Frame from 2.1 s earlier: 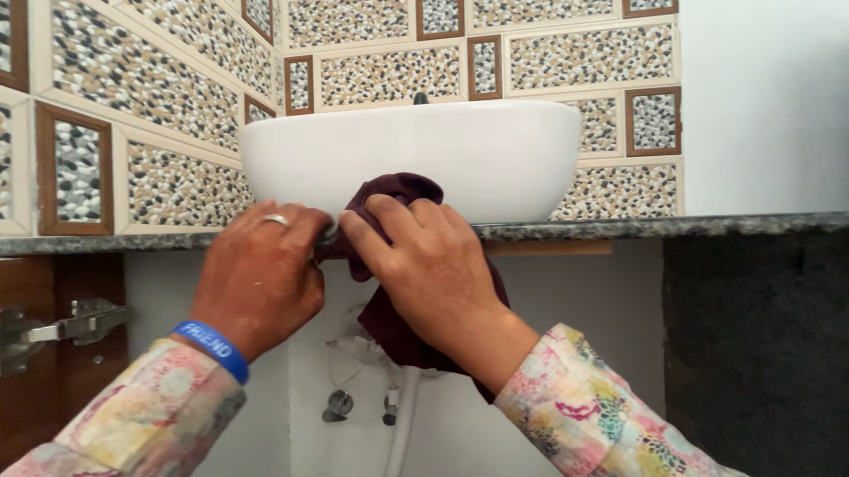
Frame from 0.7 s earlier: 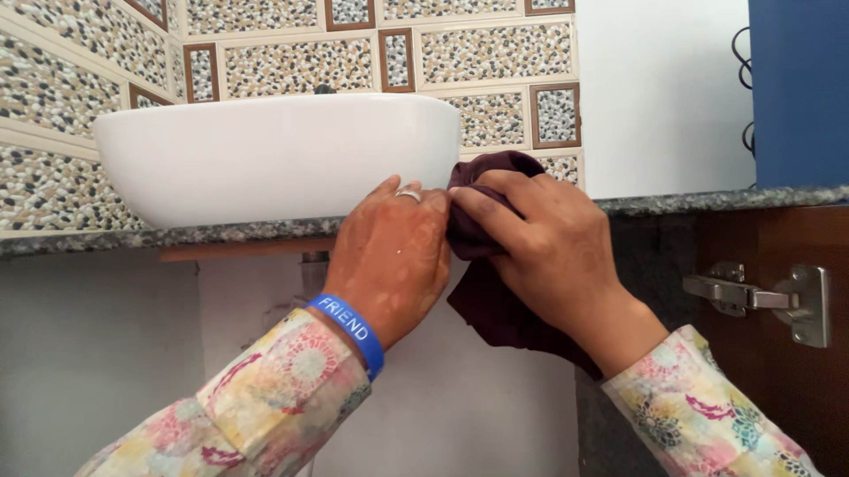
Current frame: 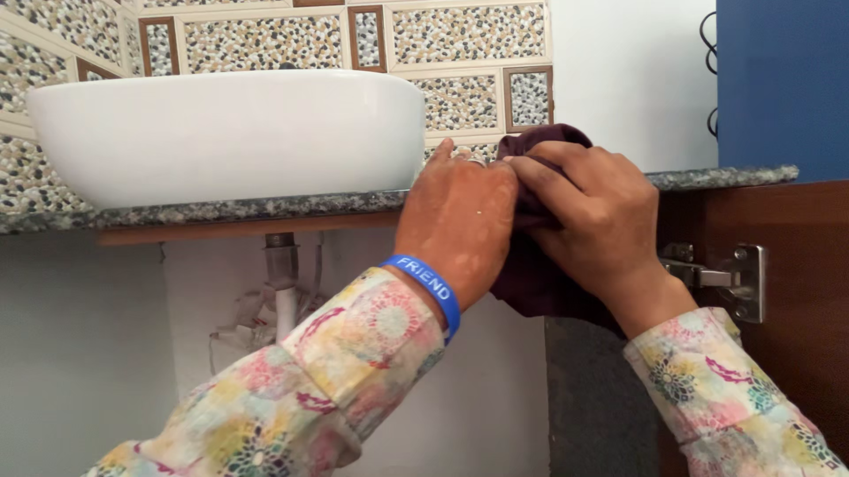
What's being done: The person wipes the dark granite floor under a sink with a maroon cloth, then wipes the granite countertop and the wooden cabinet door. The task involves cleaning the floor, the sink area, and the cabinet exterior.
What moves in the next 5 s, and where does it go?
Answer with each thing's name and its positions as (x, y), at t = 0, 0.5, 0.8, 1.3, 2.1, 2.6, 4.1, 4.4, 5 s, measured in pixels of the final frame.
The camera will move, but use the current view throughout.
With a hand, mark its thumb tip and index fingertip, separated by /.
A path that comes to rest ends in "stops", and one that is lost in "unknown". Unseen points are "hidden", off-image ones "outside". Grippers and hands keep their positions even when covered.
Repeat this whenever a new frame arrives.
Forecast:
maroon cloth: (537, 232) (626, 214) (664, 204) (639, 247) (102, 443) outside hidden outside outside
left hand: (494, 196)/(495, 193) (594, 192)/(587, 170) (631, 188)/(620, 157) (512, 333)/(549, 249) unknown
right hand: (523, 206)/(517, 161) (602, 196)/(606, 165) (637, 186)/(649, 164) (644, 221)/(638, 180) (128, 337)/(22, 283) outside unknown

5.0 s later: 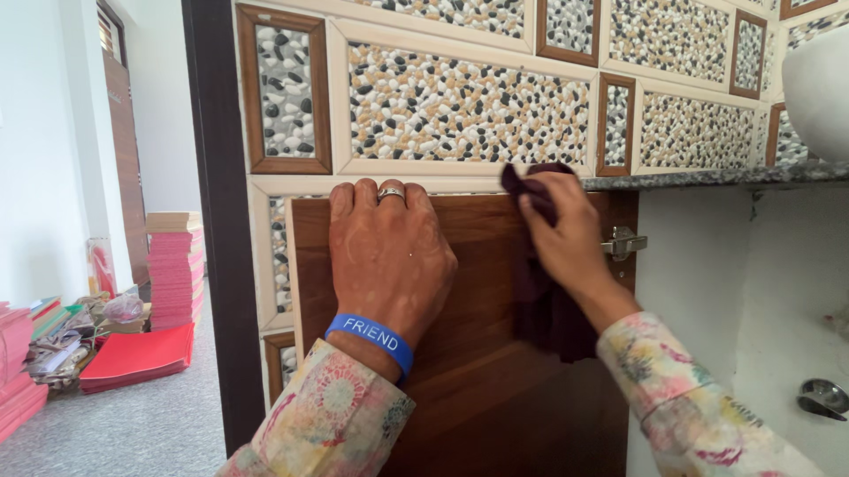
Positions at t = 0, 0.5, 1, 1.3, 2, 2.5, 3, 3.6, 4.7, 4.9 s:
maroon cloth: (541, 272) (464, 296) (439, 316) (426, 321) (400, 364) (365, 356) (459, 364) (430, 366) (520, 401) (481, 400)
wooden cabinet door: (458, 338) (460, 352) (464, 364) (453, 366) (454, 390) (467, 381) (446, 381) (445, 371) (447, 356) (444, 358)
left hand: (421, 216)/(410, 211) (326, 249)/(316, 201) (296, 193)/(296, 199) (242, 181)/(300, 191) (287, 181)/(326, 195) (300, 179)/(332, 190) (332, 251)/(300, 199) (336, 316)/(334, 287) (373, 327)/(327, 291) (388, 344)/(338, 290)
right hand: (522, 197)/(526, 180) (429, 227)/(418, 190) (421, 229)/(413, 191) (407, 230)/(404, 185) (404, 306)/(413, 244) (346, 348)/(353, 268) (469, 308)/(503, 275) (415, 326)/(438, 271) (530, 368)/(554, 347) (464, 400)/(492, 361)

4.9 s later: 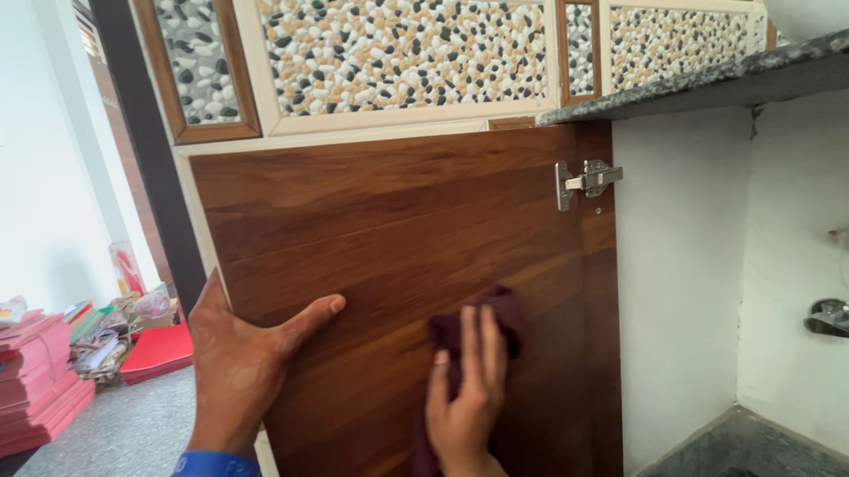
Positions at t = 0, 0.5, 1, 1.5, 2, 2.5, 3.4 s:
maroon cloth: (462, 351) (525, 321) (479, 354) (531, 338) (443, 366) (399, 389) (354, 425)
wooden cabinet door: (411, 311) (406, 300) (412, 307) (398, 306) (402, 333) (412, 331) (414, 318)
left hand: (341, 302)/(283, 251) (343, 301)/(284, 256) (354, 302)/(287, 260) (342, 302)/(282, 260) (335, 301)/(269, 251) (288, 317)/(282, 293) (277, 336)/(257, 297)
right hand: (445, 353)/(471, 311) (534, 253)/(548, 222) (462, 366)/(486, 321) (541, 257)/(560, 227) (423, 375)/(434, 322) (354, 457)/(352, 394) outside/(297, 448)

